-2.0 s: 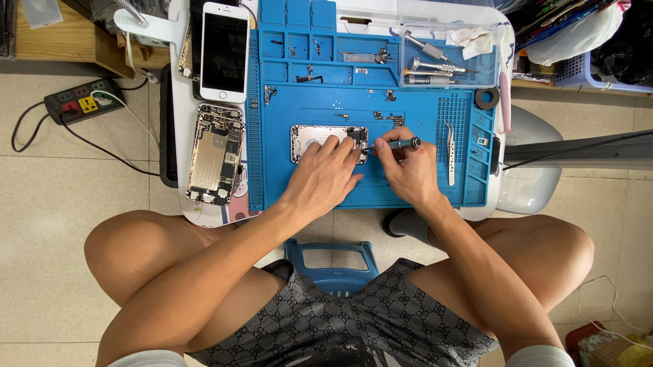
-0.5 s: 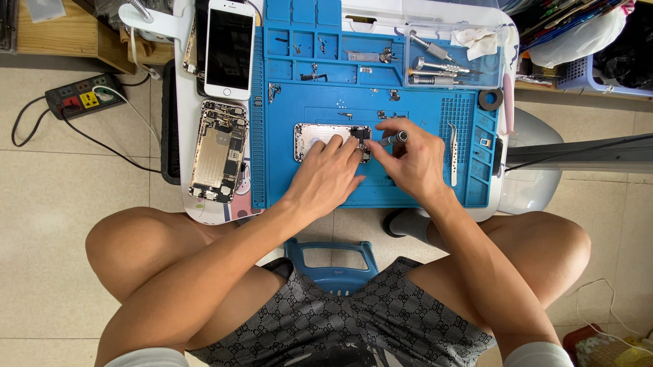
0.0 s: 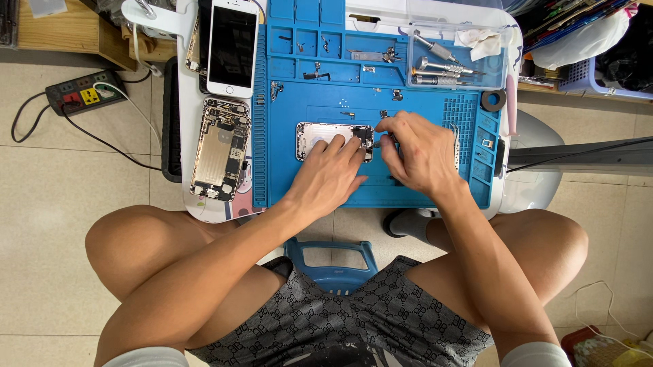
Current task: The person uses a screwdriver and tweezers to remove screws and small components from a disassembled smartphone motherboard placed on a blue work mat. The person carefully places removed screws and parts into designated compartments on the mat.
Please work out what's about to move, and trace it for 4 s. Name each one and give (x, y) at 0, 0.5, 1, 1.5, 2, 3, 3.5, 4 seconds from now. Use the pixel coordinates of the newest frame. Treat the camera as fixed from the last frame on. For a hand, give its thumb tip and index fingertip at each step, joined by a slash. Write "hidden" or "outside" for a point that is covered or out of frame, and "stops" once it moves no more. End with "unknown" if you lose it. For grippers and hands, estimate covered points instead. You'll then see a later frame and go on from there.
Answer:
right hand: (383, 130)/(377, 130) (379, 129)/(373, 132) (377, 132)/(373, 128) (379, 135)/(380, 131) (375, 137)/(381, 135) (371, 140)/(380, 140) (380, 137)/(382, 135) (376, 138)/(383, 142)

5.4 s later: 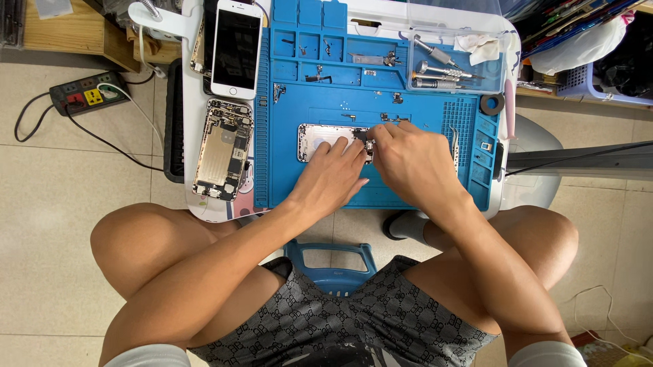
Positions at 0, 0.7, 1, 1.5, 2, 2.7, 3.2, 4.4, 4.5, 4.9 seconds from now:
blue precision screwdriver: hidden hidden hidden (422, 141) (451, 135) (497, 124) (496, 131) (491, 133) stops
curved metal tweezers: (455, 151) (455, 151) (455, 151) (455, 151) (455, 151) (455, 151) (455, 151) (468, 159) (468, 159) (466, 148)
left hand: (363, 180)/(361, 154) (364, 178)/(361, 153) (364, 176)/(362, 155) (364, 175)/(366, 154) (368, 177)/(367, 155) (370, 173)/(368, 147) (377, 166)/(370, 131) (347, 152)/(351, 133) (336, 157)/(341, 132) (315, 163)/(337, 135)
right hand: (375, 140)/(384, 147) (380, 137)/(385, 142) (385, 133)/(387, 136) (424, 131)/(421, 124) (456, 127)/(449, 121) (493, 133)/(496, 113) (491, 139)/(497, 124) (465, 149)/(470, 152) (462, 152)/(469, 155) (460, 151)/(467, 154)

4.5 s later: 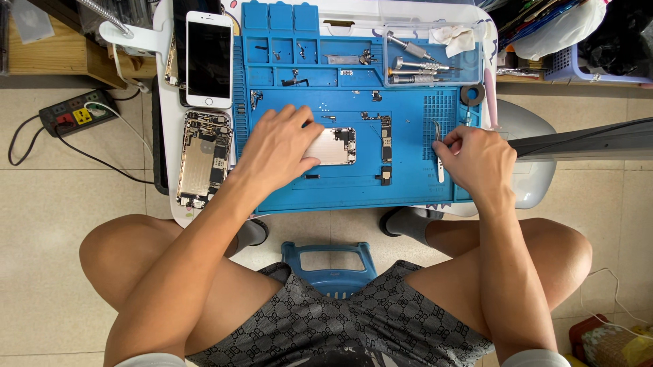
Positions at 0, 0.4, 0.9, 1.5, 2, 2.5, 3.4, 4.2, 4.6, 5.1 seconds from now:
curved metal tweezers: (440, 153) (438, 143) (448, 131) (455, 111) (441, 127) (438, 127) (364, 136) (357, 135) stops
stripped silver phone housing: (318, 146) (317, 147) (325, 147) (336, 150) (336, 151) (335, 151) (329, 150) stops
left hand: (314, 160)/(316, 135) (294, 168)/(313, 138) (302, 165)/(321, 140) (314, 169)/(326, 149) (321, 168)/(324, 148) (321, 167)/(324, 147) (323, 170)/(326, 144) (331, 176)/(326, 143) stops
right hand: (441, 145)/(449, 148) (440, 145)/(448, 147) (456, 114)/(442, 108) (443, 109)/(434, 105) (434, 121)/(431, 122) (435, 121)/(430, 123) (363, 128)/(359, 137) (357, 128)/(354, 134) stops

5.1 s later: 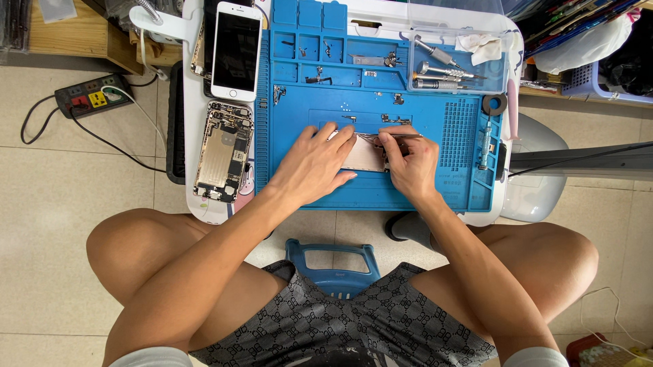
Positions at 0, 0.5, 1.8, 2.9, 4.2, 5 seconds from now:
curved metal tweezers: (389, 136) (391, 136) (391, 137) (472, 145) (468, 144) (433, 170)
left hand: (351, 174)/(351, 141) (350, 173)/(348, 143) (351, 173)/(350, 143) (349, 169)/(349, 145) (352, 168)/(352, 145) (385, 147)/(389, 150)
right hand: (383, 130)/(379, 135) (387, 129)/(381, 134) (386, 130)/(380, 135) (456, 136)/(462, 135) (454, 132)/(450, 134) (406, 158)/(409, 156)

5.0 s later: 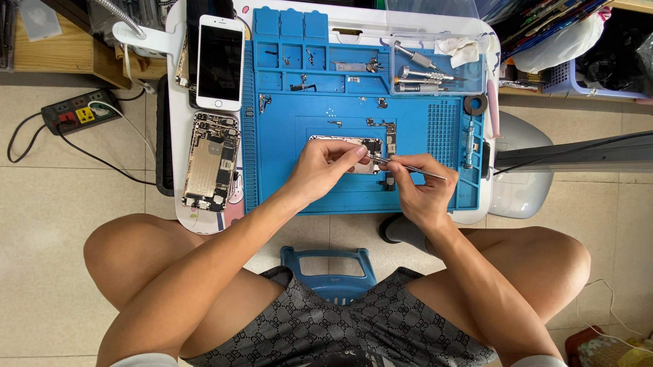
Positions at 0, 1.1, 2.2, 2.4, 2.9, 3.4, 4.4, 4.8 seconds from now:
blue precision screwdriver: (469, 142) (469, 142) (471, 136) (482, 138) (474, 122) (414, 135) (409, 134) (408, 134)
curved metal tweezers: (410, 169) (419, 115) stops
left hand: (367, 150)/(372, 153) (360, 140)/(357, 132) (364, 147)/(360, 147) (362, 146)/(358, 147) (356, 147)/(354, 143) (355, 148)/(355, 144) (363, 148)/(365, 142) (363, 150)/(366, 143)
right hand: (388, 160)/(391, 158) (420, 135)/(419, 125) (471, 145)/(476, 149) (480, 144)/(490, 145) (478, 121)/(471, 118) (397, 133)/(397, 135) stops

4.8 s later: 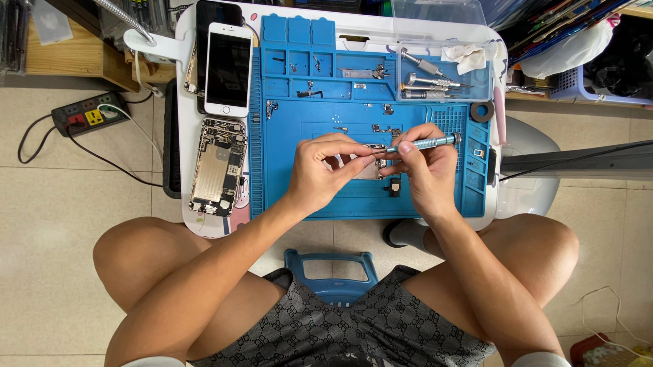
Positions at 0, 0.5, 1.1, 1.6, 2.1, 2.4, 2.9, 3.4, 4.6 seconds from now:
blue precision screwdriver: (418, 145) (418, 145) (416, 145) (417, 145) (393, 136) (374, 136) (371, 135) (368, 136) (363, 137)
left hand: (371, 158)/(374, 152) (372, 158)/(374, 152) (371, 158)/(372, 151) (370, 160)/(371, 150) (342, 175)/(341, 159) (346, 177)/(345, 156) stops
right hand: (401, 143)/(401, 144) (400, 144)/(399, 145) (399, 143)/(400, 144) (399, 142)/(399, 144) (377, 133)/(380, 134) (362, 135)/(367, 137) (357, 135)/(364, 136) (356, 135)/(362, 137) (353, 137)/(358, 135)

